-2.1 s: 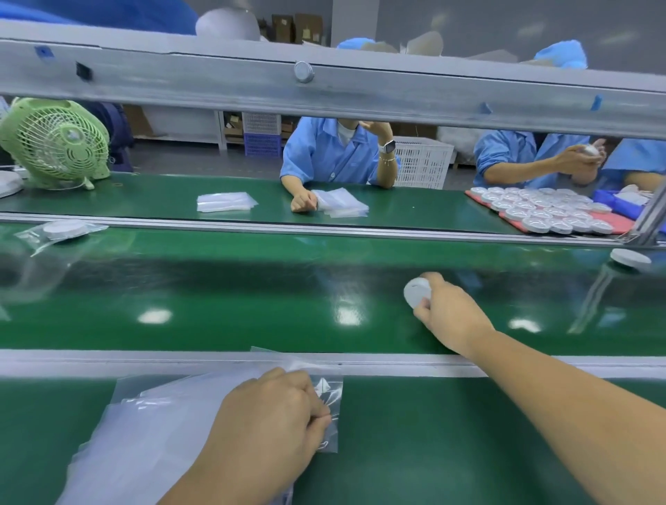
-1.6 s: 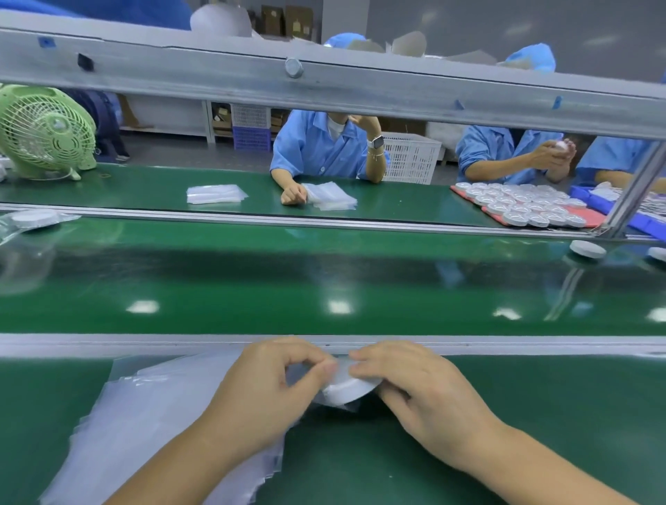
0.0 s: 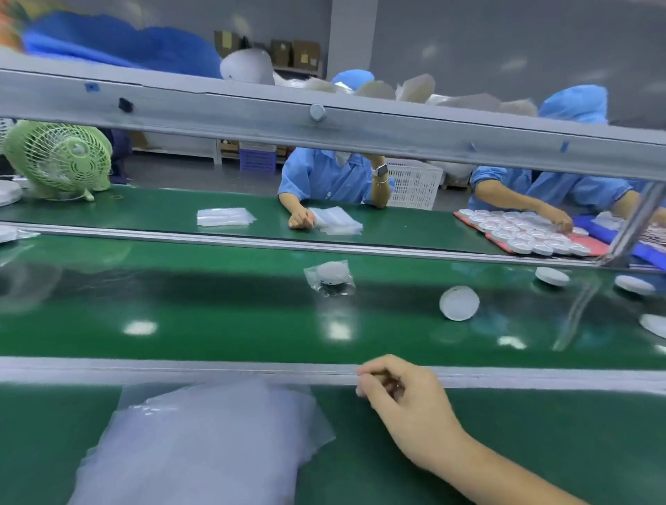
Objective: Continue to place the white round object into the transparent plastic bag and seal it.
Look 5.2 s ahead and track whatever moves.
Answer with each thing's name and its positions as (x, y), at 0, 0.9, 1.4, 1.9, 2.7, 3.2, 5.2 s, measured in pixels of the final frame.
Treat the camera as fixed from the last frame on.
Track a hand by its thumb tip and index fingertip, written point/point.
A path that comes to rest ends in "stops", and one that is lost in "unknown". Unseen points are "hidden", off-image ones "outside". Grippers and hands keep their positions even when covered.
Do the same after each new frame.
white round disc: (459, 303) (459, 303) (459, 303) (459, 303) (291, 288) (402, 386) (324, 266)
transparent plastic bag: hidden hidden hidden hidden (287, 403) (309, 428) (321, 266)

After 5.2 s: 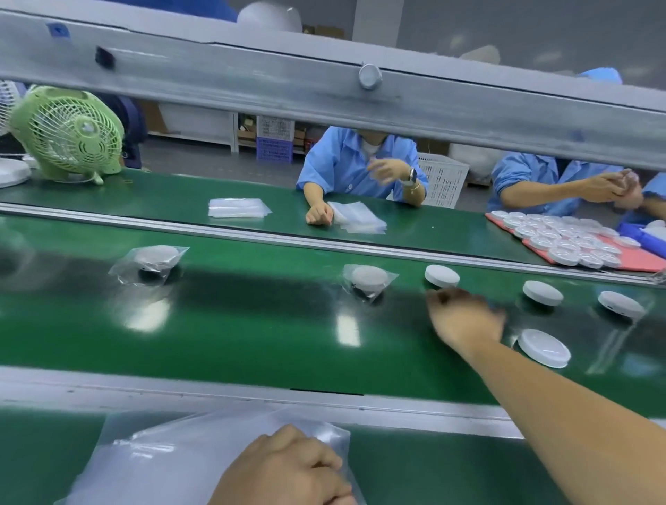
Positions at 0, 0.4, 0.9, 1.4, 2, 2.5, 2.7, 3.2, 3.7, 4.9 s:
white round disc: (544, 348) (529, 343) outside (497, 502) outside outside (393, 461) (259, 275) stops
white round disc: hidden outside outside outside outside outside outside outside (566, 377) hidden
transparent plastic bag: (323, 453) (339, 476) outside outside outside outside (396, 458) (248, 282) stops
left hand: outside/(353, 502) outside (366, 466)/(376, 476) outside (389, 499)/(401, 488) (424, 469)/(405, 423) (361, 441)/(331, 367) (350, 482)/(355, 446) (338, 498)/(337, 485) (370, 443)/(370, 409)
right hand: (434, 292)/(443, 311) (518, 345)/(520, 334) (431, 493)/outside (482, 483)/(499, 442) outside (440, 497)/(456, 501) (382, 366)/(412, 408) (384, 303)/(380, 312) (543, 360)/(549, 351) (373, 452)/(382, 447)

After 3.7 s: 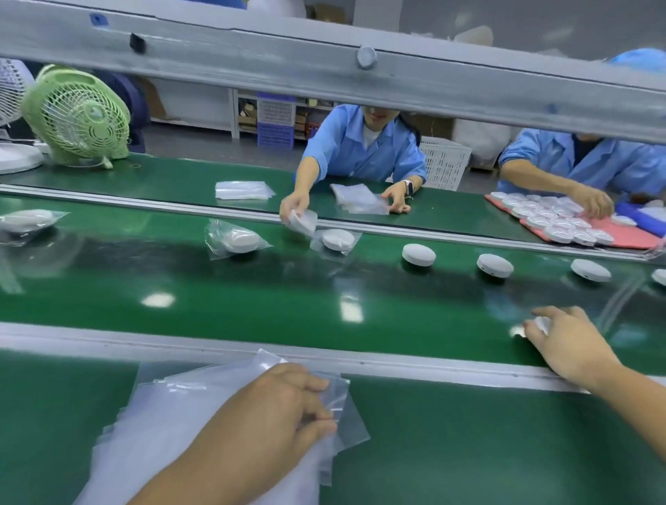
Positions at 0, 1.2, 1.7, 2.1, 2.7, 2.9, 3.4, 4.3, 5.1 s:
white round disc: (541, 327) (450, 407) (365, 256) (356, 265) stops
transparent plastic bag: (310, 396) (433, 416) (359, 259) (351, 272) stops
transparent plastic bag: hidden hidden (344, 415) (345, 425) (353, 441) (352, 441) (349, 440) (357, 452) (357, 453)
left hand: (341, 426)/(340, 419) (366, 366)/(367, 344) (371, 435)/(377, 400) (374, 431)/(381, 407) (380, 455)/(381, 455) (379, 451)/(376, 453) (376, 448)/(373, 444) (385, 458)/(380, 452) (382, 454)/(370, 452)
right hand: (529, 323)/(536, 316) (369, 372)/(377, 374) (383, 259)/(375, 265) (374, 288)/(366, 297) (411, 384)/(409, 392) (411, 381)/(406, 387) (404, 378)/(403, 386) (402, 390)/(405, 403) (403, 388)/(404, 400)

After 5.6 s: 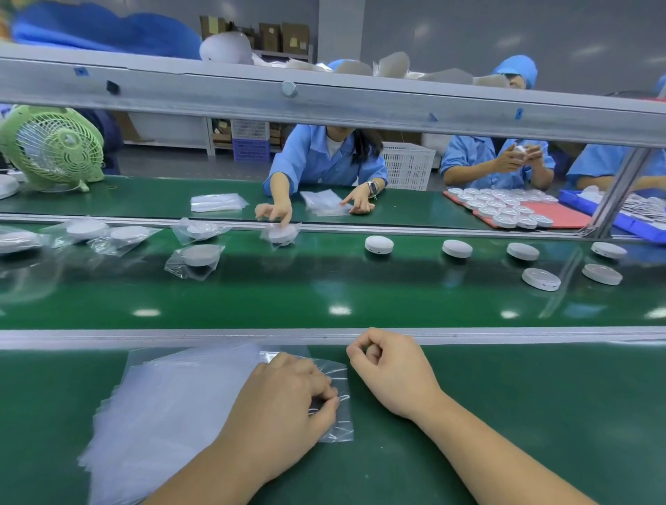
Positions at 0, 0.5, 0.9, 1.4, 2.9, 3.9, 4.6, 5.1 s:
white round disc: (541, 279) (541, 279) (541, 279) (541, 279) (440, 273) (390, 266) (282, 288) (331, 244)
transparent plastic bag: (317, 399) (319, 398) (315, 397) (326, 400) (328, 357) (298, 325) (295, 314) (326, 245)
left hand: (338, 394)/(331, 398) (340, 393)/(335, 391) (339, 393)/(334, 392) (340, 393)/(343, 389) (331, 384)/(329, 398) (311, 348)/(315, 346) (316, 341)/(317, 320) (323, 372)/(324, 352)
right hand: (353, 349)/(356, 360) (353, 348)/(356, 360) (353, 350)/(353, 357) (354, 351)/(355, 360) (429, 286)/(446, 272) (407, 273)/(405, 263) (320, 347)/(313, 338) (350, 257)/(343, 263)

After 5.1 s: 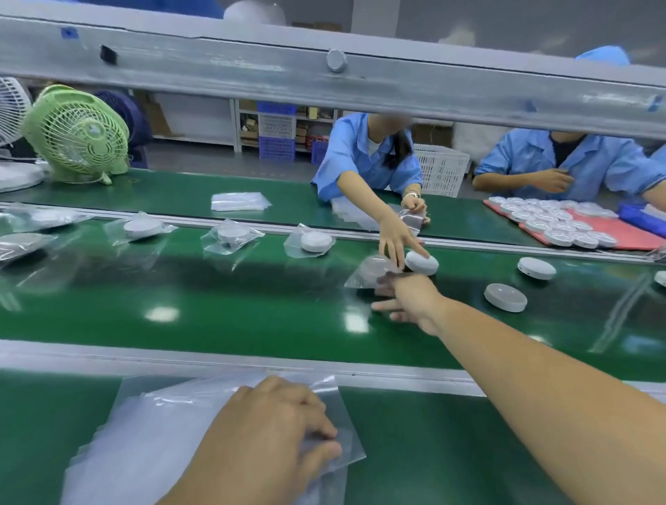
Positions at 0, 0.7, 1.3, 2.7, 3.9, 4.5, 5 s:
white round disc: (377, 271) (267, 266) stops
white round disc: (506, 298) (466, 282) outside (371, 331) (261, 253) stops
white round disc: hidden hidden (660, 354) (660, 354) (660, 354) (556, 324) (431, 431)
transparent plastic bag: (373, 274) (274, 268) stops
transparent plastic bag: (328, 422) (310, 409) (302, 499) (371, 331) (258, 254) stops
transparent plastic bag: hidden hidden hidden (334, 425) (343, 442) (361, 453) (346, 449)
left hand: (356, 439)/(356, 404) (339, 431)/(341, 430) (325, 387)/(329, 392) (334, 419)/(320, 408) (359, 456)/(371, 436) (366, 465)/(365, 474) (341, 398)/(349, 405)
right hand: (385, 275)/(377, 281) (477, 294)/(479, 291) (411, 431)/(380, 417) (394, 284)/(392, 305) (421, 420)/(416, 410) (538, 329)/(561, 308) (436, 395)/(413, 379)

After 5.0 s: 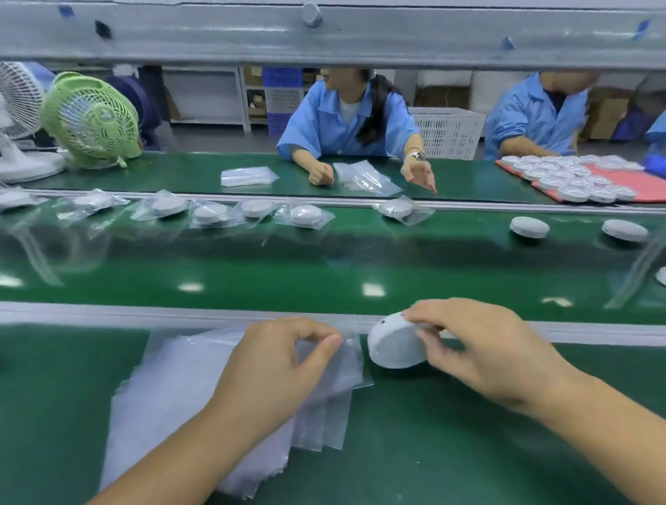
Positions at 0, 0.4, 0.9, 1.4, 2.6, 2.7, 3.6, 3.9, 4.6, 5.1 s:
white round disc: (398, 340) (374, 385) (372, 254) (329, 217) stops
white round disc: (662, 276) (662, 276) (662, 276) (662, 276) (662, 276) (576, 268) (383, 356) (342, 355) (299, 228) (299, 228)
transparent plastic bag: (333, 367) (369, 374) (371, 259) (328, 220) stops
transparent plastic bag: hidden hidden (342, 362) (349, 380) (375, 386) (372, 383) (356, 368) (351, 351) (298, 230) (298, 230)
left hand: (336, 336)/(344, 343) (380, 364)/(375, 326) (356, 389)/(355, 374) (362, 377)/(368, 369) (381, 401)/(381, 407) (377, 398)/(375, 408) (370, 360)/(370, 339) (340, 323)/(340, 309) (354, 374)/(358, 344) (348, 374)/(347, 356)
right hand: (422, 331)/(401, 318) (377, 347)/(368, 337) (416, 225)/(404, 238) (336, 297)/(345, 313) (515, 290)/(523, 262) (529, 280)/(557, 249) (401, 351)/(387, 332) (350, 327)/(364, 334) (308, 279)/(299, 285) (378, 320)/(371, 329)

